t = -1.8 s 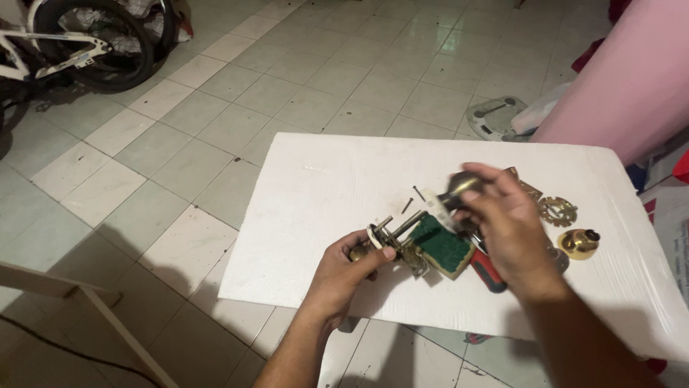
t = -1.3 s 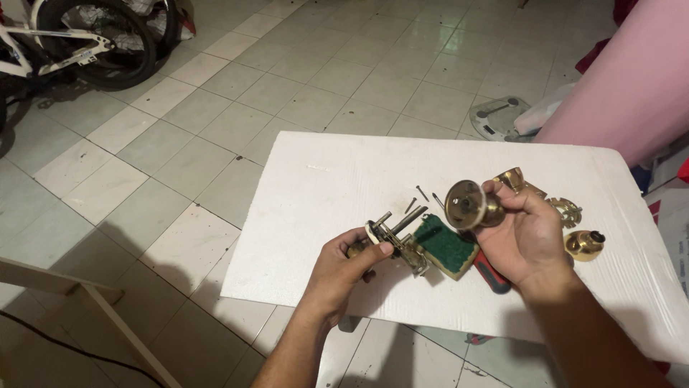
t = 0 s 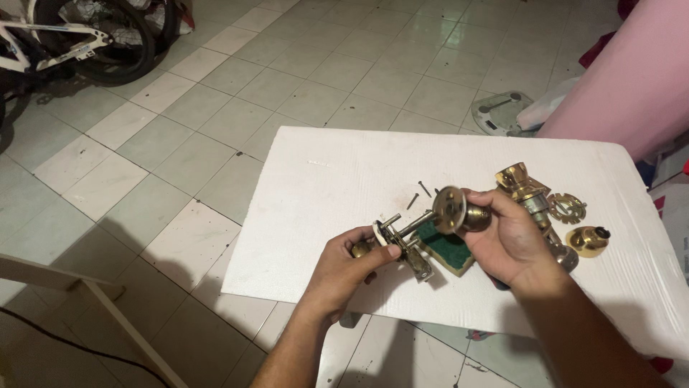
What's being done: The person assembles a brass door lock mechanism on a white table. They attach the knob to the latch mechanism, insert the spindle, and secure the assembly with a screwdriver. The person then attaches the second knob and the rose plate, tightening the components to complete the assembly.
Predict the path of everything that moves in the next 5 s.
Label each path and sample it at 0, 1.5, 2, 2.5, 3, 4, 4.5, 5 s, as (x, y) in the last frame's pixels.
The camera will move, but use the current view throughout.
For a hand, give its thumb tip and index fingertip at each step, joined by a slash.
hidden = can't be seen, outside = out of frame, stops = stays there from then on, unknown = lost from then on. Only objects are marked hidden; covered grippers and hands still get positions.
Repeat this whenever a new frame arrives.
brass knob with round rose plate: (461, 213) (448, 213) (444, 217) (443, 214) (463, 211) (447, 213) (443, 212) (440, 212)
left hand: (399, 252)/(391, 247) (399, 256)/(378, 238) (403, 257)/(378, 238) (402, 258)/(377, 238) (395, 250)/(368, 232) (401, 253)/(379, 236) stops
right hand: (475, 194)/(457, 192) (459, 202)/(442, 191) (455, 205)/(438, 193) (453, 203)/(439, 189) (478, 195)/(447, 197) (468, 199)/(445, 191) (458, 199)/(440, 189) (448, 203)/(439, 186)

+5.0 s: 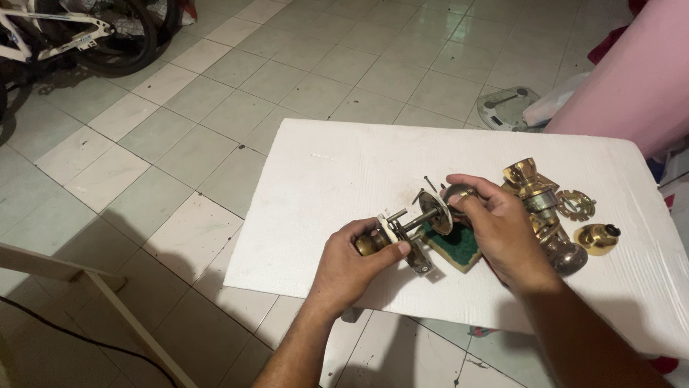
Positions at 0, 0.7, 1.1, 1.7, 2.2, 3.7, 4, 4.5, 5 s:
brass knob with round rose plate: (446, 208) (441, 209) (444, 208) (481, 204) (484, 207) (468, 211) (466, 210) (462, 212) (468, 211)
left hand: (405, 250)/(380, 233) (400, 248)/(374, 227) (402, 251)/(379, 228) (398, 242)/(368, 224) (396, 242)/(371, 225) (397, 240)/(370, 229) (397, 242)/(370, 232) (396, 241)/(368, 230) (397, 242)/(376, 235)
right hand: (455, 199)/(445, 181) (454, 205)/(441, 181) (458, 207)/(446, 187) (506, 175)/(477, 181) (485, 192)/(463, 201) (488, 181)/(465, 193) (490, 182)/(463, 191) (488, 184)/(458, 186) (485, 177)/(456, 189)

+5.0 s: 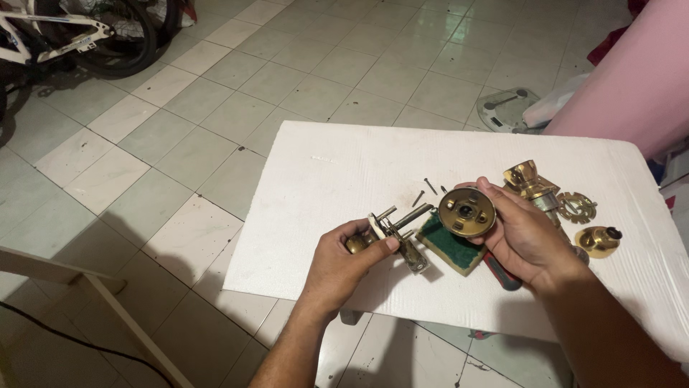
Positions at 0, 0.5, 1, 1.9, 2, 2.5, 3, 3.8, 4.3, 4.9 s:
brass knob with spindle and latch: (378, 234) (379, 233) (378, 233) (383, 233) (383, 233) (383, 232) (385, 233) (396, 241) stops
brass knob with round rose plate: (467, 212) (460, 213) (456, 210) (458, 210) (459, 209) (466, 205) (477, 209) (458, 218) (455, 218) (452, 210)
left hand: (396, 244)/(375, 237) (396, 244)/(368, 232) (396, 244)/(365, 230) (401, 244)/(375, 232) (401, 244)/(374, 231) (400, 244)/(379, 231) (404, 248)/(383, 228) (416, 262)/(387, 227) (415, 262)/(385, 227) (413, 261)/(383, 221)
right hand: (484, 179)/(456, 191) (483, 185)/(460, 186) (483, 189)/(459, 189) (480, 223)/(467, 189) (479, 222)/(467, 187) (493, 186)/(467, 200) (492, 191)/(467, 219) (463, 195)/(470, 229) (467, 192)/(482, 232) (477, 195)/(464, 210)

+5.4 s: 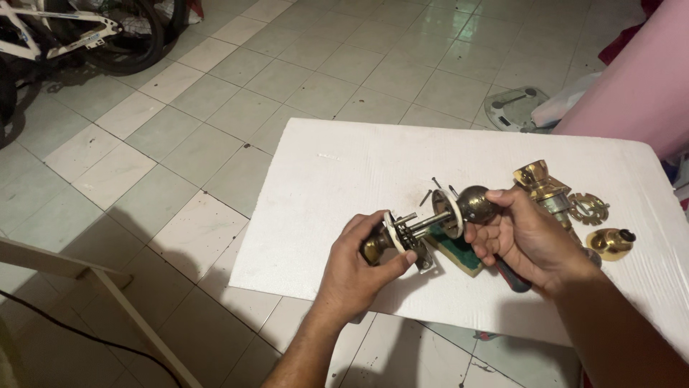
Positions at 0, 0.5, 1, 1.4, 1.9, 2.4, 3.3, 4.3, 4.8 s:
left hand: (416, 258)/(389, 216) (413, 251)/(388, 218) (410, 258)/(393, 231) (414, 252)/(391, 229) (406, 241)/(388, 203) (409, 247)/(382, 214) (418, 260)/(395, 219) (378, 226)/(380, 233) (388, 231)/(380, 210)
right hand: (491, 196)/(473, 215) (479, 198)/(457, 197) (481, 203)/(458, 199) (483, 205)/(464, 193) (480, 197)/(454, 188) (488, 196)/(465, 178) (479, 199)/(460, 182) (473, 200)/(461, 191) (478, 199)/(463, 195)

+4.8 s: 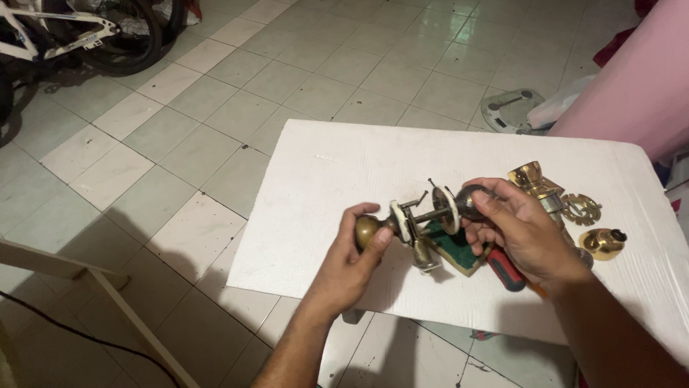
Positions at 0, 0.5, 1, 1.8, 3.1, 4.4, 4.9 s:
brass knob with spindle and latch: (397, 225) (389, 221) (380, 227) (384, 225) (389, 224) (403, 224) (406, 228)
brass knob with round rose plate: (460, 206) (458, 202) (451, 205) (433, 210) (446, 207) (457, 205) (446, 214)
left hand: (388, 228)/(380, 208) (374, 215)/(375, 220) (360, 210)/(365, 224) (362, 210)/(369, 226) (366, 209)/(375, 224) (391, 221)/(394, 231) (394, 220)/(396, 234)
right hand: (478, 197)/(463, 193) (473, 203)/(461, 186) (485, 198)/(472, 181) (470, 202)/(458, 202) (468, 208)/(460, 185) (485, 199)/(467, 183) (473, 208)/(452, 195)

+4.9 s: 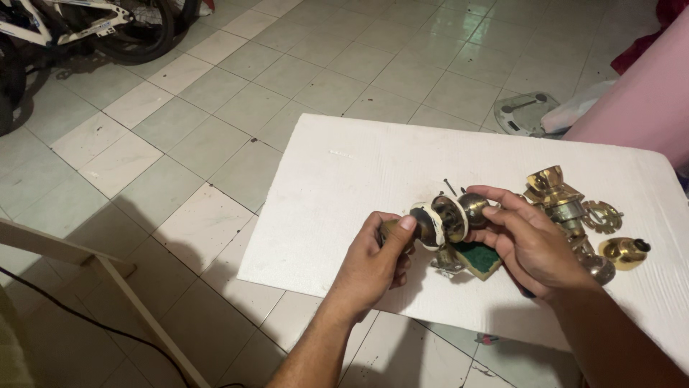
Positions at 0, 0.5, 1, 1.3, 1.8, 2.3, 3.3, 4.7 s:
brass knob with round rose plate: (461, 214) (463, 211) (467, 210) (467, 212) (471, 213) (475, 213) (497, 203) (487, 214)
left hand: (410, 219)/(410, 233) (406, 219)/(410, 231) (403, 217)/(406, 228) (406, 218)/(409, 230) (407, 220)/(410, 229) (404, 216)/(409, 228) (393, 214)/(397, 224) (404, 219)/(407, 227)
right hand: (490, 209)/(467, 195) (488, 205)/(464, 194) (491, 206)/(469, 192) (494, 202)/(468, 192) (498, 199)/(468, 198) (496, 208)/(472, 195) (522, 198)/(499, 180) (515, 195)/(482, 189)

